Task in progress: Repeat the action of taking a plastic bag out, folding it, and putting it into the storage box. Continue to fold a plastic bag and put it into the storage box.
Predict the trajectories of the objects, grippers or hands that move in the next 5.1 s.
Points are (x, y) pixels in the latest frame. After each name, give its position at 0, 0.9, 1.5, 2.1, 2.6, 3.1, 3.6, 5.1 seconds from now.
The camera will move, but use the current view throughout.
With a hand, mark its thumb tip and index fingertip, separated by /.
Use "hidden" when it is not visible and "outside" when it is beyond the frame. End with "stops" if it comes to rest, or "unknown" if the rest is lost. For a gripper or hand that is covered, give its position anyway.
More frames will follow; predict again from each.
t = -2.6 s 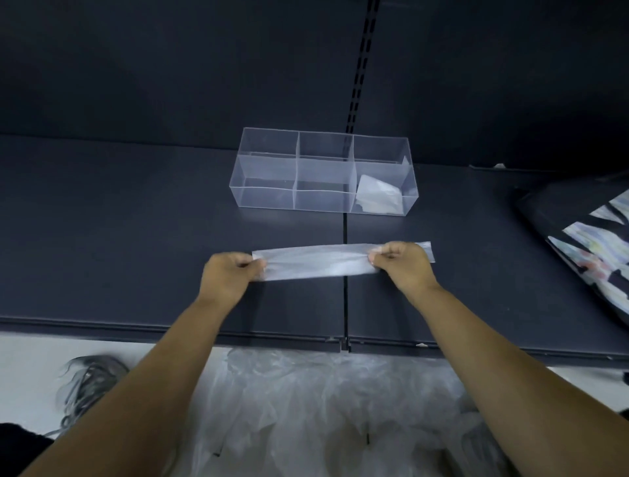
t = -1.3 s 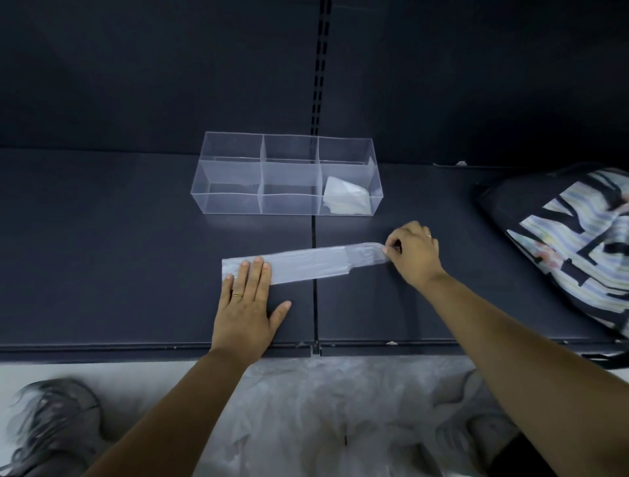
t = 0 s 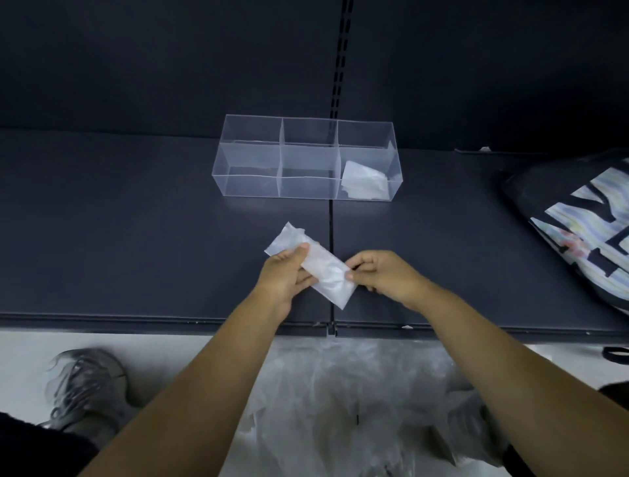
translucent plastic bag: (316, 264) (314, 264) (307, 256) (308, 253) (309, 252) (331, 195) (363, 176) (364, 189)
left hand: (307, 247)/(313, 249) (327, 285)/(336, 272) (281, 244)/(288, 245) (304, 268)/(295, 234) (316, 271)/(287, 232) (318, 273)/(286, 236) (317, 276)/(287, 245) (298, 343)/(296, 344)
right hand: (346, 276)/(344, 274) (349, 261)/(349, 255) (320, 256)/(321, 254) (315, 262)/(331, 249) (324, 255)/(332, 257) (349, 192)/(353, 177) (387, 169)/(389, 150) (338, 312)/(352, 335)

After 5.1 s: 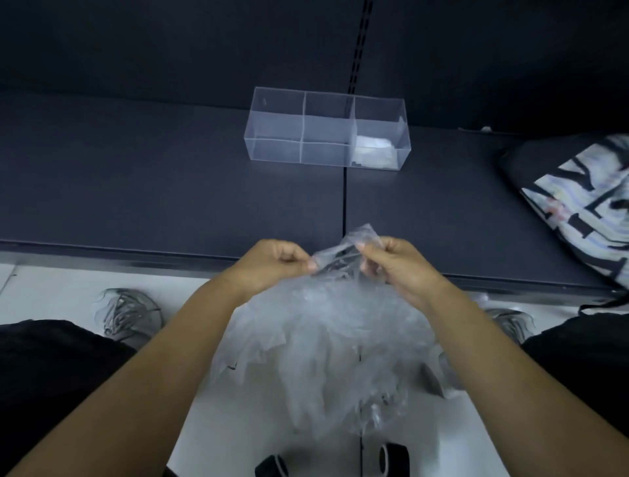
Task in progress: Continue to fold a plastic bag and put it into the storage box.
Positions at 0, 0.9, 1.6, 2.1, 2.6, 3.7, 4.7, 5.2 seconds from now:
translucent plastic bag: (342, 270) (353, 218) (353, 259) (385, 250) (369, 265) (355, 236) (318, 224) (318, 228)
left hand: (320, 267)/(318, 268) (336, 190)/(325, 170) (368, 221)/(359, 233) (398, 232)/(387, 214) (305, 192)/(318, 203) (334, 175)/(336, 183) (264, 177)/(265, 184) (284, 246)/(281, 259)
right hand: (353, 245)/(364, 261) (376, 214)/(368, 218) (355, 243)/(356, 214) (402, 199)/(398, 221) (451, 213)/(455, 182) (372, 213)/(368, 215) (438, 174)/(452, 165) (375, 259)/(377, 274)

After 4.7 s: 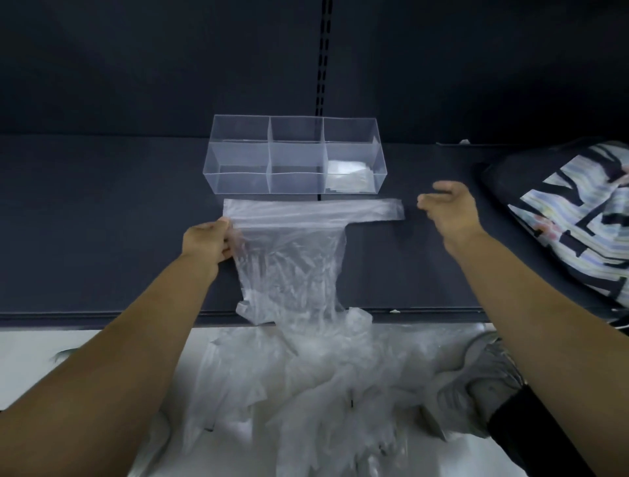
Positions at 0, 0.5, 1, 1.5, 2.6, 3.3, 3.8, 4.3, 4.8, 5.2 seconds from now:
translucent plastic bag: (293, 261) (289, 274) (293, 269) (285, 268) (287, 265) (289, 269) (279, 268) (280, 250) (278, 251) (270, 253)
left hand: (227, 216)/(230, 223) (254, 295)/(251, 310) (225, 313)/(225, 320) (231, 277)/(229, 250) (255, 244)/(244, 213) (261, 337)/(270, 301) (230, 279)/(229, 284) (218, 235)/(213, 252) (251, 255)/(252, 234) (249, 274)/(233, 235)
right hand: (418, 199)/(431, 188) (354, 309)/(359, 323) (424, 300)/(425, 300) (304, 278)/(304, 256) (261, 235)/(275, 207) (331, 346)/(329, 298) (373, 267)/(379, 273) (371, 219)/(374, 231) (315, 225)/(309, 210) (279, 249)/(297, 218)

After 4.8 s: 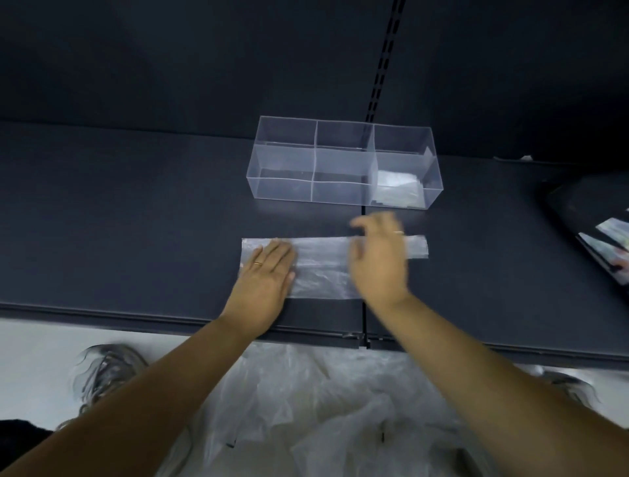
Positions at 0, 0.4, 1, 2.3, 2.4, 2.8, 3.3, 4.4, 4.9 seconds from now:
translucent plastic bag: (319, 266) (309, 266) (315, 267) (338, 270) (337, 270) (336, 269) (342, 268) (356, 283) (356, 279)
left hand: (290, 267)/(292, 245) (287, 288)/(272, 244) (313, 317)/(302, 266) (233, 274)/(240, 267) (290, 285)/(291, 268) (323, 307)/(299, 264) (323, 306)/(303, 267) (430, 336)/(403, 270) (382, 274)/(402, 270)
right hand: (362, 241)/(356, 224) (319, 262)/(339, 230) (356, 301)/(359, 293) (376, 257)/(374, 269) (374, 255)/(375, 267) (373, 249)/(378, 246) (359, 283)/(372, 243) (448, 301)/(448, 293) (408, 243)/(378, 272)

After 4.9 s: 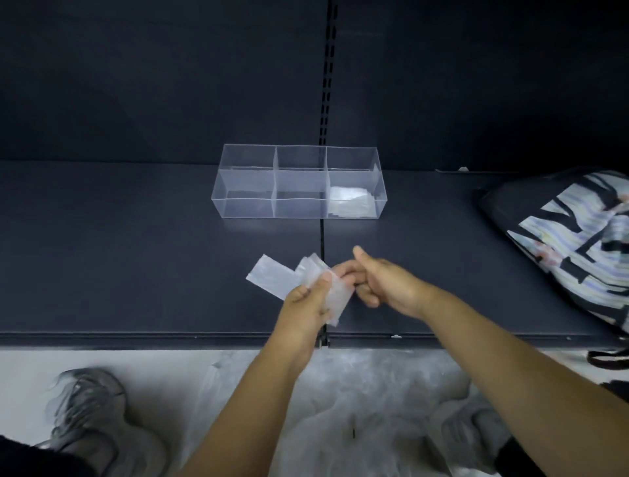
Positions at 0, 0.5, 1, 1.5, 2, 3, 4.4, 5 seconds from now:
translucent plastic bag: (310, 282) (304, 293) (302, 290) (301, 280) (297, 280) (296, 280) (351, 190) (348, 190)
left hand: (330, 275)/(348, 271) (271, 266)/(272, 267) (345, 333)/(324, 289) (306, 296)/(316, 292) (266, 269)/(267, 269) (304, 297)/(270, 258) (292, 285)/(293, 277) (295, 286)/(293, 271)
right hand: (353, 247)/(330, 275) (335, 296)/(337, 292) (339, 299)/(340, 292) (332, 308)/(315, 275) (310, 278)/(310, 278) (315, 279)/(322, 279) (369, 187)/(375, 189) (328, 182)/(339, 207)

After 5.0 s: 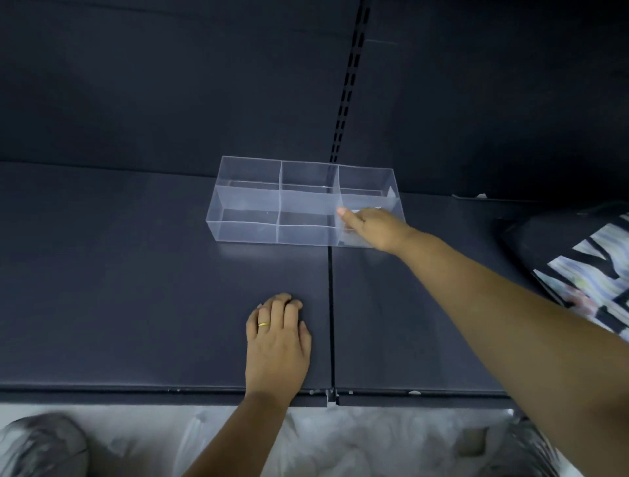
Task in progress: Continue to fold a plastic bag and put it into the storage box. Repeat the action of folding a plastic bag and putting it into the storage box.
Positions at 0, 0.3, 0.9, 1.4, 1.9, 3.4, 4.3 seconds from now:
translucent plastic bag: hidden hidden outside (382, 428) (386, 249) (365, 333) (306, 358)
left hand: (298, 327)/(296, 309) (302, 322)/(293, 294) (322, 409)/(309, 368) (358, 386)/(362, 409) (270, 250)/(283, 270) (301, 288)/(296, 305) (286, 272)/(292, 281)
right hand: (340, 209)/(349, 234) (352, 278)/(357, 305) (342, 462)/(359, 468) (543, 298)/(536, 309) (512, 244)/(554, 288) (428, 289)/(428, 302) (384, 356)/(369, 327)

